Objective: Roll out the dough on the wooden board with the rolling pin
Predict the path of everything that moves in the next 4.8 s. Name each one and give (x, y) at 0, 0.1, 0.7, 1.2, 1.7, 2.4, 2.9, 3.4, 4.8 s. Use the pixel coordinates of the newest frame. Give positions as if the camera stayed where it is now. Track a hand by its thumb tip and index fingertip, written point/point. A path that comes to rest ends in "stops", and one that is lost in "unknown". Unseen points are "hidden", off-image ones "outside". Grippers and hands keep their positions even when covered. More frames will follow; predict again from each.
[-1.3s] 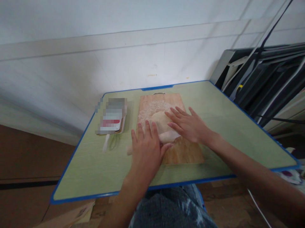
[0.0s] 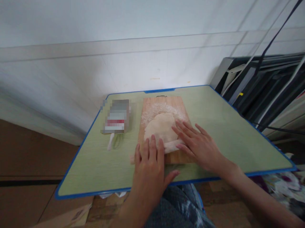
wooden rolling pin: (163, 149) (162, 152) (162, 156) (162, 157) (162, 157) (161, 157) (161, 157) (162, 157) (166, 120)
flattened dough: (162, 129) (162, 129) (161, 131) (160, 129) (175, 81) (170, 127) (171, 126) (168, 127) (168, 130)
left hand: (173, 167)/(161, 139) (174, 173)/(163, 145) (161, 113)/(158, 117) (167, 121)/(164, 114) (173, 86)/(169, 87) (181, 129)/(175, 114) (175, 133)/(173, 121) (161, 170)/(164, 147) (162, 110)/(161, 109)
right hand: (176, 144)/(172, 128) (178, 149)/(174, 132) (185, 155)/(183, 147) (185, 155)/(182, 147) (185, 155)/(182, 146) (185, 154)/(181, 146) (185, 154)/(182, 146) (185, 154)/(182, 147) (176, 116)/(175, 108)

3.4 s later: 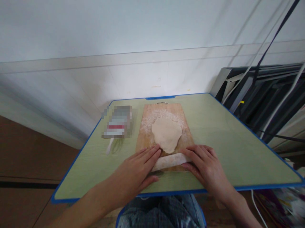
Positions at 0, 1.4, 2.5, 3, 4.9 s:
wooden rolling pin: (160, 164) (166, 127) (167, 120) (165, 117) (164, 110)
left hand: (157, 177)/(162, 153) (162, 116)/(161, 115) (161, 111)/(158, 110) (160, 108)/(157, 106) (156, 92)/(151, 99)
right hand: (183, 162)/(180, 155) (176, 122)/(175, 114) (175, 110)/(175, 105) (172, 107)/(172, 104) unknown

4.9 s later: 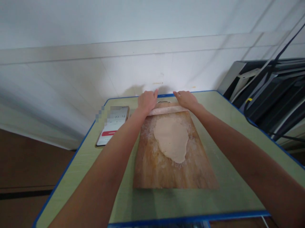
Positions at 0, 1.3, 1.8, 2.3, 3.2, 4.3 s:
wooden rolling pin: (167, 110) (169, 119) (167, 110) (169, 116) (171, 131) (171, 134)
flattened dough: (172, 137) (172, 136) (172, 136) (172, 136) (174, 138) (174, 144)
left hand: (158, 90)/(152, 97) (166, 115)/(158, 108) unknown

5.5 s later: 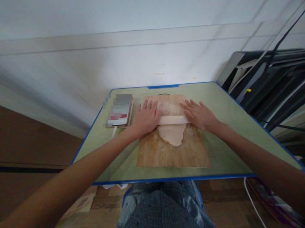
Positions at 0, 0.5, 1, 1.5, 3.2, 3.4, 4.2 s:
wooden rolling pin: (169, 120) (170, 123) (170, 122) (170, 119) (169, 101) stops
flattened dough: (172, 130) (172, 132) (172, 132) (172, 130) (169, 120) stops
left hand: (159, 111)/(157, 104) (163, 112)/(160, 103) (164, 113)/(161, 104) (164, 111)/(160, 102) (159, 84)/(156, 92) (160, 82)/(156, 90) (159, 88)/(157, 90)

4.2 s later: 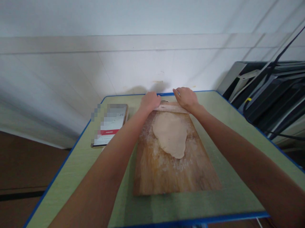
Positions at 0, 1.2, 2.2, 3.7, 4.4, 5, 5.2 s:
wooden rolling pin: (169, 108) (167, 112) (166, 111) (166, 113) (167, 111) (168, 118) (168, 123)
left hand: (158, 96)/(155, 98) (160, 102)/(155, 105) unknown
right hand: (173, 90)/(175, 95) (172, 99)/(173, 104) (173, 100)/(172, 103) (175, 106)/(172, 106) (171, 102)/(170, 99) (178, 117)/(178, 110) (181, 126)/(181, 114)

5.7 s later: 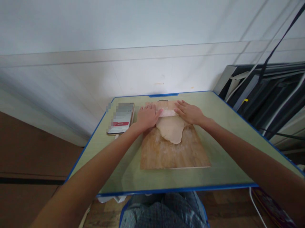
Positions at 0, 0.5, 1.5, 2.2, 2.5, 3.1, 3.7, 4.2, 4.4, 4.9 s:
wooden rolling pin: (167, 113) (167, 109) (167, 111) (168, 109) (168, 109) (167, 110) (179, 109) (177, 107) (178, 110) (177, 121)
wooden cutting board: (170, 131) (170, 131) (170, 131) (170, 131) (170, 131) (169, 131) (183, 131) stops
left hand: (161, 111)/(156, 107) (162, 101)/(157, 103) unknown
right hand: (175, 110)/(175, 104) (171, 102)/(171, 102) (172, 106)/(173, 105) (171, 102)/(172, 105) (172, 102)/(172, 105) (173, 103)/(174, 106) (184, 101)/(184, 103) (186, 102)/(183, 103) (187, 106)/(185, 107) (188, 116)/(187, 115)

